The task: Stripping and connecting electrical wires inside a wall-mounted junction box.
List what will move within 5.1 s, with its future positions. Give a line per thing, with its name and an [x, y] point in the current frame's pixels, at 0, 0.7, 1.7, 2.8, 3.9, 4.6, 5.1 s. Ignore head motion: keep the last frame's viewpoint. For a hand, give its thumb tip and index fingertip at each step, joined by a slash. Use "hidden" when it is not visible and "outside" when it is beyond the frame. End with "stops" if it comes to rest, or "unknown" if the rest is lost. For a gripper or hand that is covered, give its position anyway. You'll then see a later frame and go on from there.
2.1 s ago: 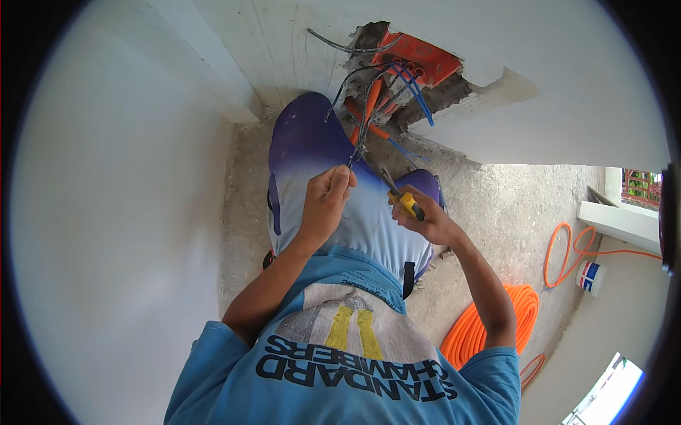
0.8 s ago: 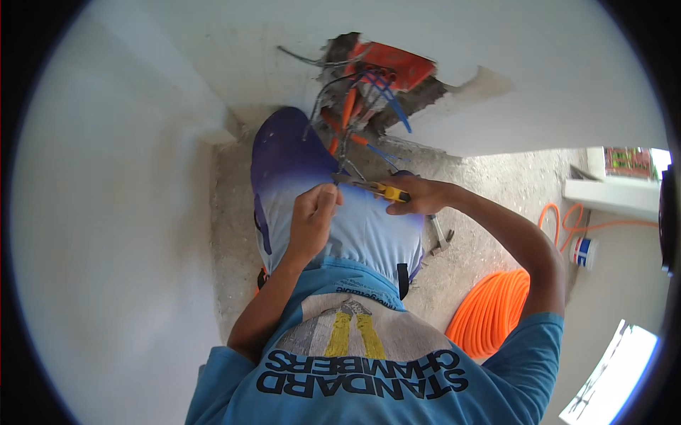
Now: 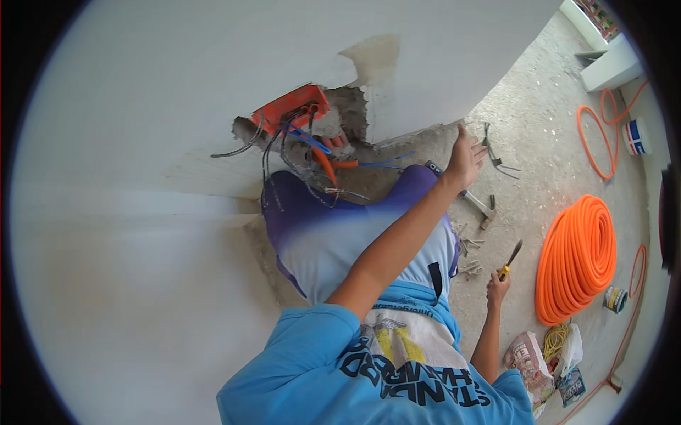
yellow-handled cutting pliers: [508, 266] [469, 294] stops
bunch of black electrical wires: [332, 191] [324, 189] [364, 191] [391, 159] [333, 183] [351, 176] [351, 185]
left hand: [464, 129]/[480, 137] [315, 175]/[296, 155] [348, 175]/[339, 170] [340, 196]/[323, 174] [318, 148]/[311, 130] [331, 143]/[321, 132] [341, 144]/[342, 132]
right hand: [493, 271]/[497, 272] [467, 294]/[478, 297] [417, 217]/[419, 216] [422, 182]/[416, 185] [430, 205]/[430, 195] [452, 253]/[455, 251] [412, 153]/[409, 151]

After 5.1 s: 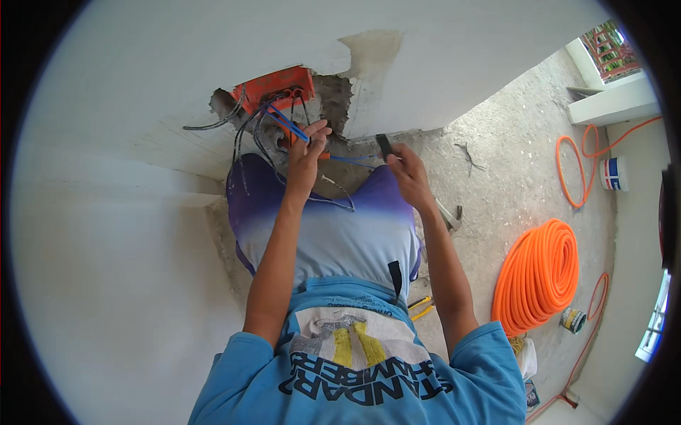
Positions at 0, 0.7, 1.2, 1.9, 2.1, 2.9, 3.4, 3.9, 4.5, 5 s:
bunch of black electrical wires: [325, 180] [324, 184] [330, 186] [347, 169] [344, 172] [341, 177] [342, 177] [336, 177] [331, 184] [332, 175]
roll of black electrical tape: [384, 147] [347, 142] [351, 132] [336, 118] [337, 117] [338, 117] [339, 114] [330, 112] [324, 118] [318, 122]
left hand: [324, 136]/[327, 124] [343, 145]/[340, 141] [332, 137]/[329, 139] [326, 119]/[329, 113] [326, 119]/[329, 108] [327, 125]/[331, 107] [330, 124]/[330, 108] [320, 121]/[325, 109] [320, 125]/[320, 116] [339, 128]/[341, 122]
right hand: [394, 158]/[391, 155] [356, 143]/[356, 139] [359, 130]/[357, 131] [340, 106]/[335, 110] [342, 107]/[339, 112] [346, 108]/[347, 106] [345, 106]/[345, 105] [332, 105]/[336, 106] [323, 118]/[332, 113] [312, 136]/[318, 123]

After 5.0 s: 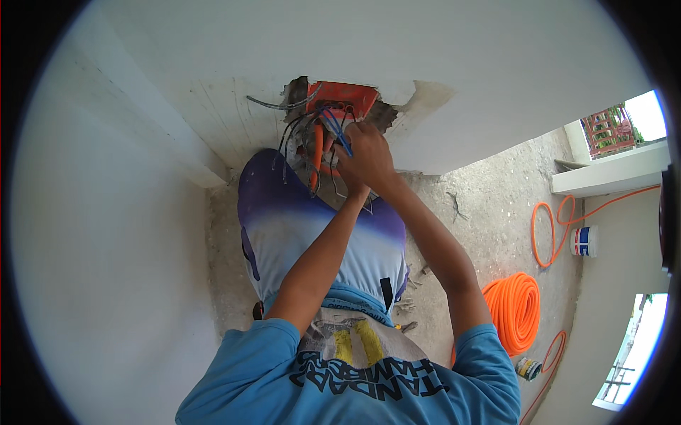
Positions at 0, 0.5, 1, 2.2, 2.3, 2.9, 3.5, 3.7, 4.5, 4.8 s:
bunch of black electrical wires: [343, 189] [369, 195] [361, 204] [338, 194] [337, 193] [334, 190] [341, 191] [342, 187] [356, 206] [356, 205]
roll of black electrical tape: [348, 138] [342, 141] [370, 135] [361, 136] [365, 134] hidden hidden hidden hidden hidden
left hand: [360, 148]/[362, 144] [355, 133]/[366, 141] [352, 136]/[364, 148] [343, 139]/[346, 149] [345, 137]/[350, 147] [343, 138]/[346, 138] [344, 136]/[340, 130] [341, 130]/[340, 128] [351, 181]/[351, 168] [369, 220]/[365, 185]
right hand: [345, 148]/[354, 138] [380, 141]/[373, 129] [367, 143]/[366, 134] [361, 136]/[364, 128] [361, 138]/[364, 133] [346, 153]/[346, 143] [431, 250]/[435, 249] [398, 309]/[405, 310] [377, 241]/[372, 240] [370, 247]/[368, 240]

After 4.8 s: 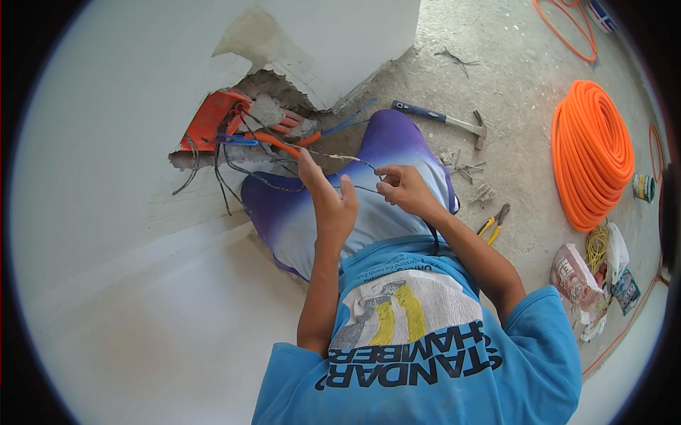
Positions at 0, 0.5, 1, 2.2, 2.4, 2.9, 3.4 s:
yellow-handled cutting pliers: [495, 223] [495, 223] [494, 219] [375, 147] [381, 151] [410, 176] [411, 184]
bunch of black electrical wires: [335, 159] [325, 171] [318, 175] [318, 177] [322, 177] [311, 183] [313, 181]
left hand: [345, 170]/[312, 146] [391, 189]/[383, 178] [395, 191]/[372, 180] [389, 178]/[378, 180] [385, 175]/[384, 180] [376, 169]/[379, 164] [380, 170]/[380, 166]
right hand: [379, 185]/[377, 178] [486, 160]/[486, 159] [487, 224]/[494, 227] [385, 165]/[390, 162] [388, 156]/[390, 160] [433, 191]/[422, 176] [433, 202]/[416, 178]

